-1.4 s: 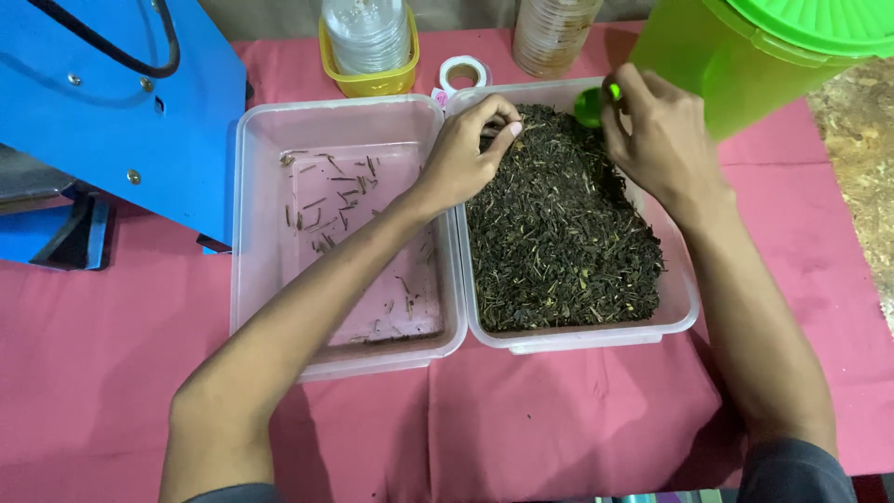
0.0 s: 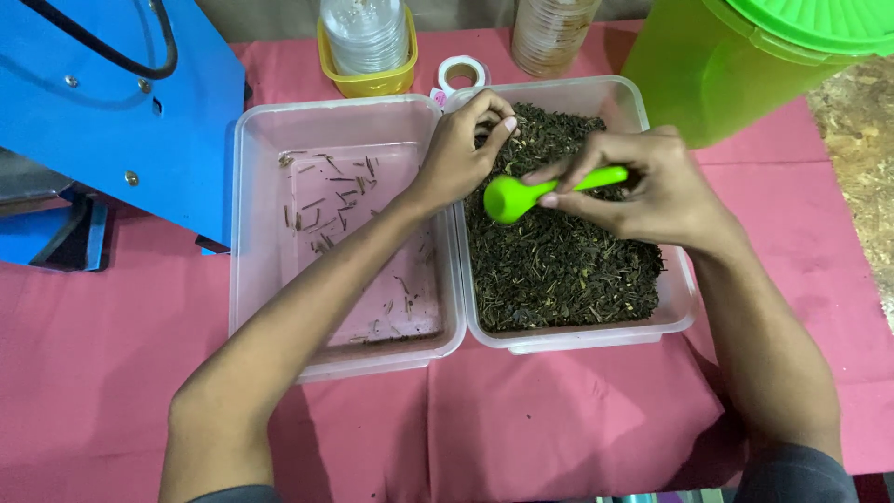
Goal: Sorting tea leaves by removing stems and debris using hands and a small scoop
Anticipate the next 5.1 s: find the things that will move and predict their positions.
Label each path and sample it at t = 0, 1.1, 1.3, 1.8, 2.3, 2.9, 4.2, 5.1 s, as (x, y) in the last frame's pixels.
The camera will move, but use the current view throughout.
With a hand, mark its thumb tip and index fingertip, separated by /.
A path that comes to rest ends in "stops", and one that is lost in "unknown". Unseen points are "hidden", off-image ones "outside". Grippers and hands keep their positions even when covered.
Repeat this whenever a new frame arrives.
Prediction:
small green plastic scoop: (545, 190) (536, 199) (550, 186) (585, 140) (621, 105) (632, 123) (588, 106) (588, 106)
small bunch of tea stems: (514, 122) (511, 117) (511, 116) (513, 119) (514, 122) (517, 125) (531, 142) (522, 132)
left hand: (515, 120)/(513, 120) (512, 115)/(509, 118) (512, 114)/(507, 118) (513, 118)/(511, 121) (516, 123)/(515, 121) (515, 124)/(516, 123) (530, 143)/(529, 140) (510, 133)/(520, 120)
right hand: (544, 205)/(569, 201) (545, 211)/(553, 200) (561, 195)/(569, 195) (594, 136)/(608, 145) (636, 118)/(645, 99) (635, 114)/(652, 120) (535, 171)/(530, 146) (538, 157)/(523, 138)

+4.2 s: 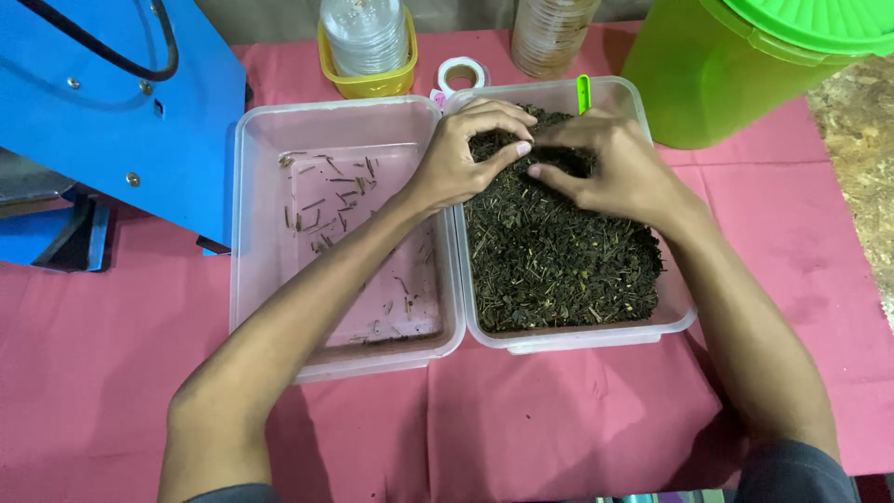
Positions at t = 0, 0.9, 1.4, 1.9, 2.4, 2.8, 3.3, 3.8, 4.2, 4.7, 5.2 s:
small bunch of tea stems: (529, 142) (521, 132) (516, 137) (528, 149) (530, 154) (532, 143) (531, 148) (530, 145) (523, 129) stops
left hand: (528, 144)/(528, 140) (509, 133)/(519, 121) (510, 138)/(527, 122) (521, 156)/(538, 135) (528, 160)/(540, 115) (525, 146)/(536, 132) (526, 160)/(533, 138) (521, 155)/(531, 143) (520, 135)/(526, 122) (522, 128)/(522, 115) (521, 126)/(527, 125)
right hand: (534, 171)/(529, 146) (537, 157)/(521, 138) (541, 158)/(533, 144) (532, 165)/(530, 150) (535, 167)/(522, 150) (538, 153)/(535, 140) (540, 152)/(536, 141) (541, 147)/(533, 141) (567, 156)/(558, 140) (538, 172)/(534, 156) (526, 167)/(524, 146)

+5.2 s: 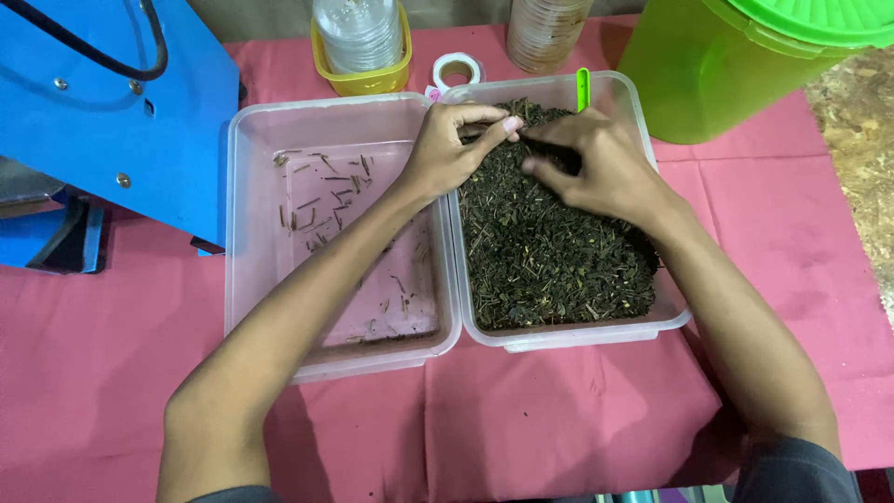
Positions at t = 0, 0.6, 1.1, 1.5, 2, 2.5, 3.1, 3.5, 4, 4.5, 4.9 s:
right hand: (523, 165)/(521, 144) (528, 172)/(519, 165) (549, 149)/(526, 137) (551, 152)/(531, 148) (549, 139)/(546, 124) (533, 165)/(533, 148) (552, 131)/(543, 121) (557, 134)/(556, 132) (546, 144)/(539, 126) (552, 159)/(545, 144) (542, 158)/(541, 142)

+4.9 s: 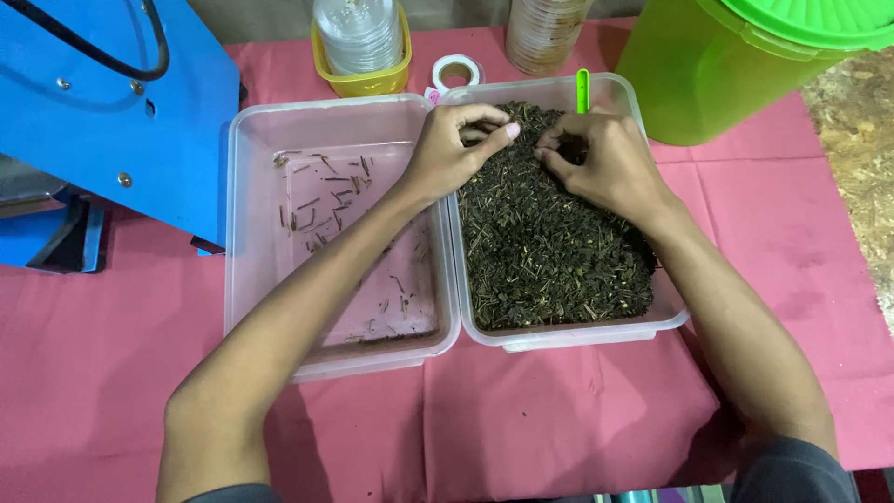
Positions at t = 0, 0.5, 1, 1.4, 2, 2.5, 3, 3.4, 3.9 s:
small bunch of tea stems: hidden hidden hidden hidden (530, 150) (494, 141) (415, 188) (399, 178) hidden
left hand: (517, 128)/(518, 121) (517, 128)/(520, 123) (517, 128)/(518, 123) (521, 141)/(518, 132) (526, 159)/(528, 141) (498, 155)/(502, 127) (401, 192)/(414, 185) (383, 193)/(402, 181) (416, 191)/(422, 170)
right hand: (540, 158)/(540, 142) (533, 170)/(531, 154) (543, 130)/(533, 118) (534, 150)/(525, 102) (537, 160)/(539, 153) (513, 148)/(500, 142) (419, 205)/(412, 196) (428, 214)/(421, 189) (417, 216)/(416, 186)

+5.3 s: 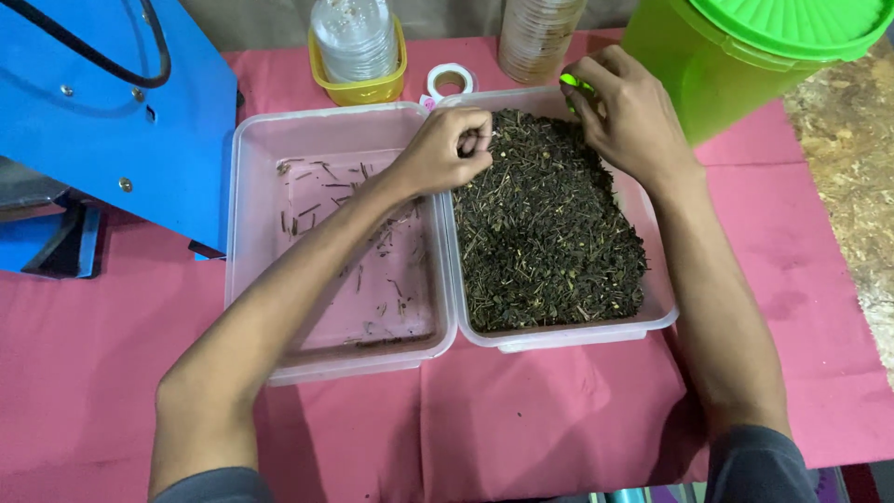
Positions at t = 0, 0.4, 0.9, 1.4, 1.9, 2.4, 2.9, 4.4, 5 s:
small green plastic scoop: (580, 91) (564, 101) (553, 102) (570, 102) (579, 168) (583, 121) (571, 127) (566, 149) (556, 124)
left hand: (482, 155)/(475, 157) (504, 180)/(503, 166) (497, 153)/(504, 144) (497, 148)/(505, 137) (491, 152)/(507, 132) (494, 149)/(507, 131) (495, 150)/(506, 134) (490, 143)/(505, 118) (476, 136)/(505, 124)
right hand: (570, 91)/(576, 88) (559, 111)/(571, 117) (544, 110)/(551, 113) (566, 111)/(572, 101) (552, 155)/(567, 156) (574, 103)/(593, 98) (559, 120)/(572, 119) (563, 144)/(557, 109) (518, 184)/(514, 173)

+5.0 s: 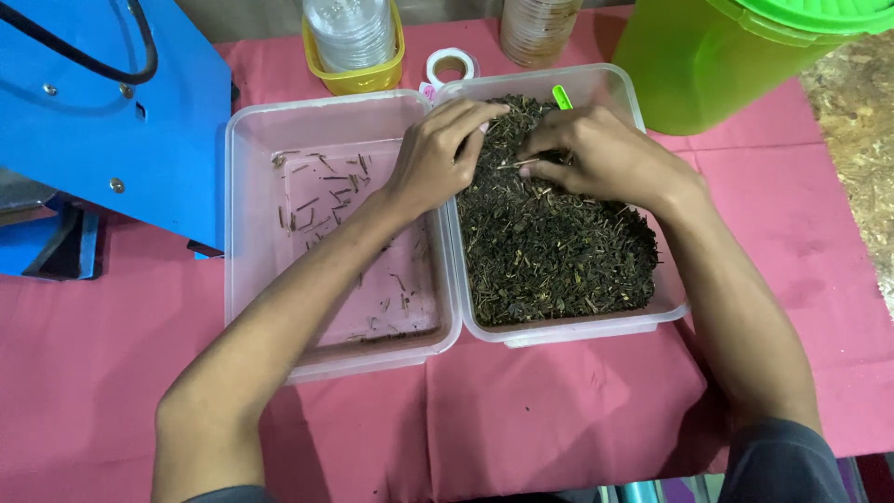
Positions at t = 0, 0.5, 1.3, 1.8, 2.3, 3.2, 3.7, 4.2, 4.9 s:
thin pale tea stem: (517, 165) (521, 137) (496, 101) (492, 102) (493, 103) (497, 99) hidden hidden hidden
left hand: (479, 124)/(509, 111) (505, 140)/(515, 130) (475, 110)/(476, 118) (478, 110)/(476, 118) (477, 114)/(478, 120) (479, 113)/(485, 103) (459, 100)/(468, 96) (469, 103)/(478, 101) (493, 127)/(494, 114)
right hand: (523, 174)/(519, 163) (531, 150)/(534, 150) (529, 241)/(490, 188) (577, 190)/(541, 167) (606, 257)/(563, 159) (558, 150)/(540, 130) (473, 152)/(468, 93) (487, 158)/(472, 139) (577, 181)/(528, 158)

